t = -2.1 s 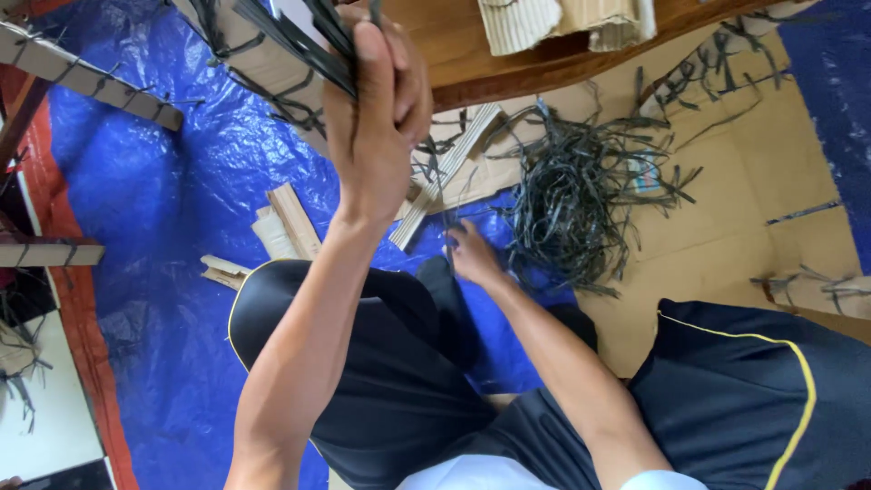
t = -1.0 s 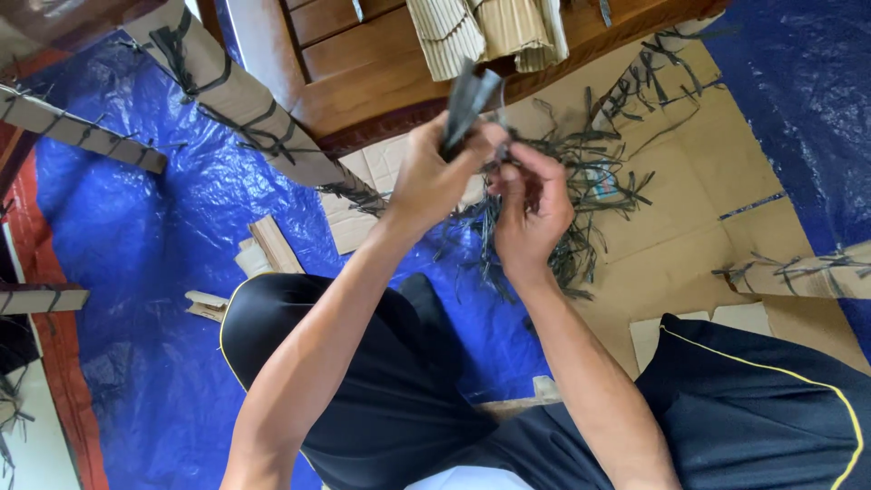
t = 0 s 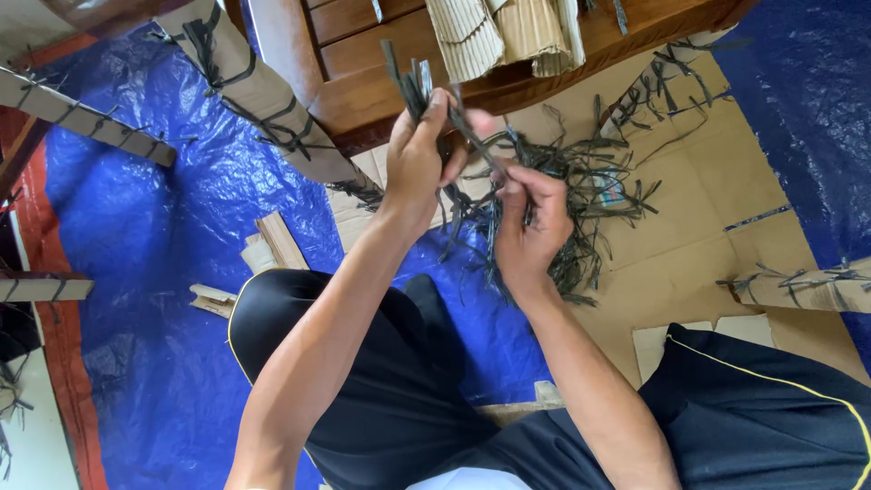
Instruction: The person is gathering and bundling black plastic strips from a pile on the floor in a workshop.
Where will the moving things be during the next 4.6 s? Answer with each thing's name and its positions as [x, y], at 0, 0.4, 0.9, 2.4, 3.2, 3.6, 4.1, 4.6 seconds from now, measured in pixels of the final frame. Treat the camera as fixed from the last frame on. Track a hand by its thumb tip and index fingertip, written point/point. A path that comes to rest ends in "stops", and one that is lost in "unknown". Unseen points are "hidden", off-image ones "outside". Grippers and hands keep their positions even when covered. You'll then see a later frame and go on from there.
bundle of black plastic strips: [418, 105] [407, 95] [443, 114] [383, 124] [499, 133] [478, 124] [441, 118] [451, 127]
left hand: [438, 95]/[456, 114] [425, 86]/[445, 104] [463, 114]/[470, 122] [392, 98]/[419, 134] [528, 138]/[525, 142] [512, 127]/[501, 148] [465, 101]/[471, 137] [477, 118]/[472, 166]
right hand: [513, 180]/[517, 172] [497, 180]/[499, 175] [505, 174]/[506, 143] [545, 211]/[547, 206] [574, 156]/[558, 151] [493, 197]/[489, 190] [490, 192]/[493, 181] [565, 224]/[574, 223]

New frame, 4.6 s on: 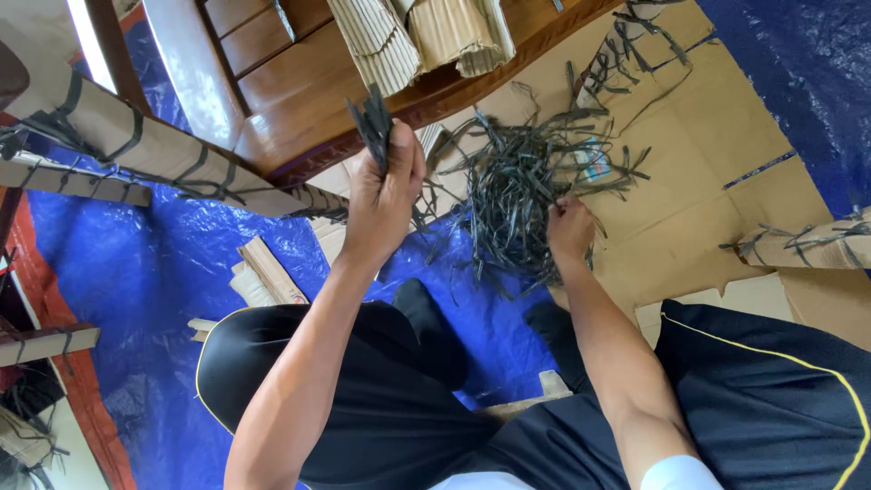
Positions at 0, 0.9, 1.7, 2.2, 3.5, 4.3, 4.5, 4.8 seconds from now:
bundle of black plastic strips: [380, 143] [407, 140] [400, 138] [416, 157] [372, 137] [364, 141] [345, 142] [277, 157]
left hand: [403, 130]/[413, 178] [456, 148]/[444, 135] [417, 133]/[439, 166] [459, 152]/[476, 153] [403, 121]/[407, 140] [389, 123]/[415, 144] [341, 119]/[380, 159] [268, 128]/[320, 166]
right hand: [550, 203]/[559, 201] [474, 155]/[466, 157] [578, 156]/[577, 153] [509, 183]/[503, 179] [596, 123]/[573, 139] [438, 189]/[443, 192] [428, 201]/[440, 210] [455, 215]/[455, 211]

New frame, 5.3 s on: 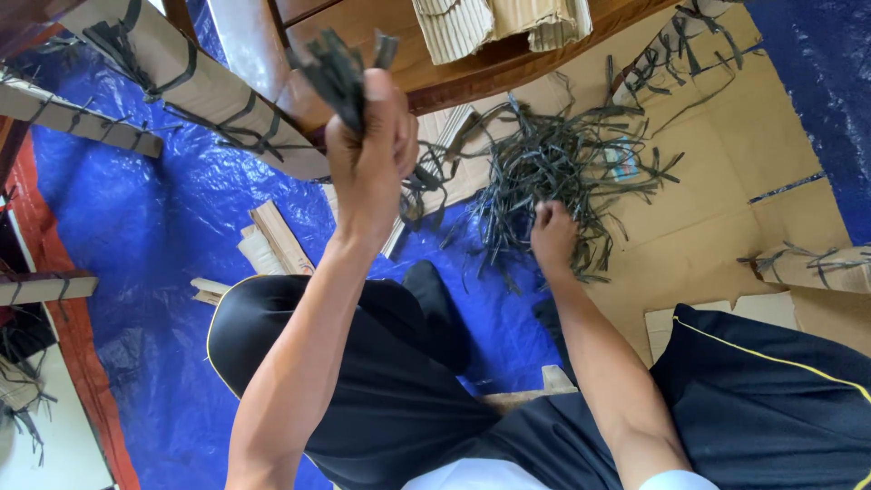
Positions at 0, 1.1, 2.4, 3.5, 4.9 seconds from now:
bundle of black plastic strips: [357, 109] [354, 102] [451, 110] [445, 124] [442, 113]
left hand: [372, 90]/[392, 145] [367, 67]/[403, 117] [487, 112]/[487, 118] [498, 132]/[506, 126] [492, 130]/[507, 136]
right hand: [542, 205]/[547, 207] [467, 206]/[462, 205] [535, 164]/[526, 164] [498, 157]/[501, 161] [551, 133]/[556, 140]

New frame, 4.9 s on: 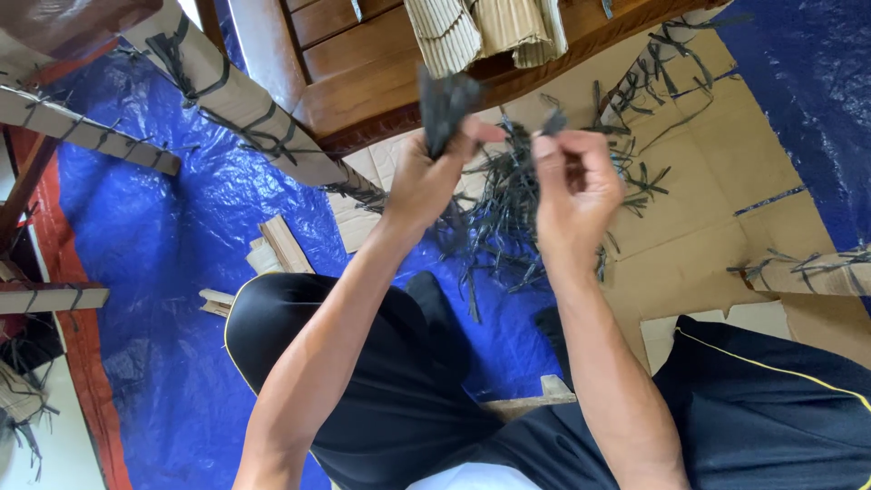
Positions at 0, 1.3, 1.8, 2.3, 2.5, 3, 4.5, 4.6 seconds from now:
bundle of black plastic strips: [440, 125] [362, 129] [260, 137] [402, 101] [446, 81] [479, 97] [370, 83] [373, 83]
left hand: [485, 141]/[500, 146] [372, 90]/[399, 147] [249, 98]/[307, 161] [430, 90]/[433, 135] [474, 65]/[455, 108] [526, 67]/[533, 91] [391, 37]/[412, 101] [394, 35]/[413, 95]
right hand: [539, 142]/[544, 149] [449, 207]/[456, 203] [530, 221]/[552, 210] [530, 173]/[537, 175] [548, 143]/[556, 142] [590, 75]/[571, 109] [553, 191]/[564, 198] [569, 173]/[580, 181]

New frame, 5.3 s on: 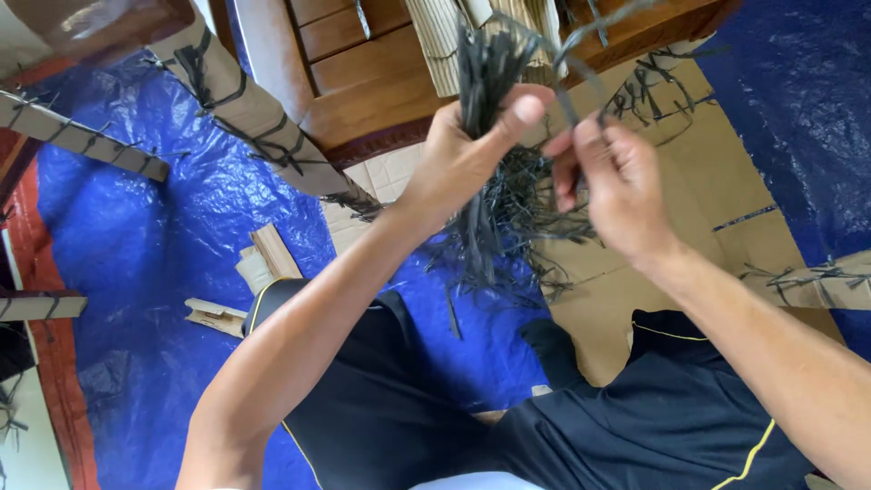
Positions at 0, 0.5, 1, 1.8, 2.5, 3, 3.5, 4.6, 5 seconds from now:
bundle of black plastic strips: [478, 129] [469, 122] [493, 138] [501, 143] [517, 167] [439, 117] [364, 96] [457, 124] [369, 101]
left hand: [526, 105]/[540, 104] [508, 91]/[526, 97] [538, 144]/[544, 150] [549, 167]/[541, 147] [563, 189]/[550, 197] [450, 56]/[471, 105] [375, 44]/[404, 106] [504, 94]/[516, 119] [363, 31]/[403, 88]
right hand: [582, 129]/[553, 158] [514, 186]/[502, 204] [594, 103]/[571, 113] [552, 143]/[542, 139] [555, 131]/[565, 98] [471, 220]/[470, 202] [520, 230]/[535, 213] [507, 145]/[491, 175] [476, 205]/[485, 207]

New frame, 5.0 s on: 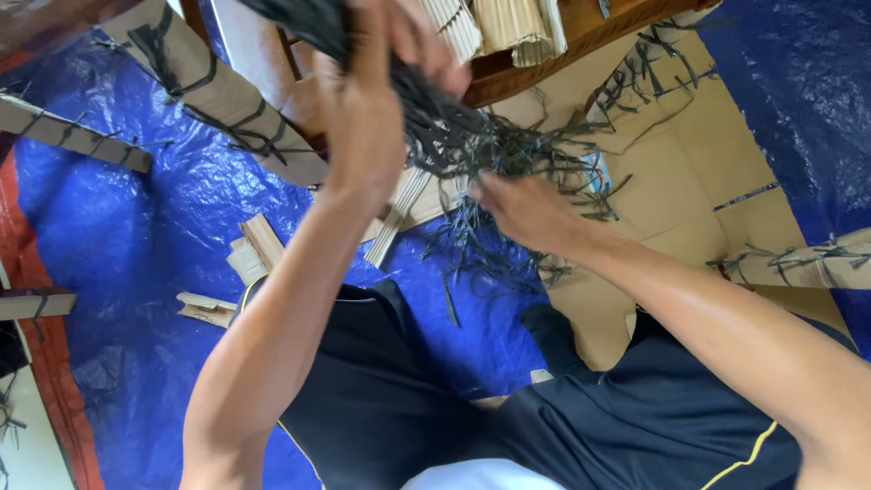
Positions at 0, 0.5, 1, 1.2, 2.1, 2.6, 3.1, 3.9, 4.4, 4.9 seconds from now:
bundle of black plastic strips: [374, 75] [300, 54] [311, 37] [358, 37] [466, 105] [471, 112] [477, 121] [485, 131] [469, 125] [486, 134]
left hand: outside/[409, 60] outside/[344, 87] [350, 7]/[370, 96] [394, 14]/[399, 83] [508, 113]/[519, 114] [506, 82]/[523, 95] [518, 109]/[530, 111] [526, 130]/[539, 135] [513, 106]/[530, 113] [529, 129]/[548, 137]
right hand: [482, 187]/[491, 190] [556, 166]/[557, 154] [553, 159]/[560, 151] [561, 149]/[573, 148] [603, 76]/[586, 75] [645, 27]/[630, 34] [613, 27]/[574, 38] [569, 48]/[565, 43] [671, 11]/[641, 42] [595, 36]/[574, 62]

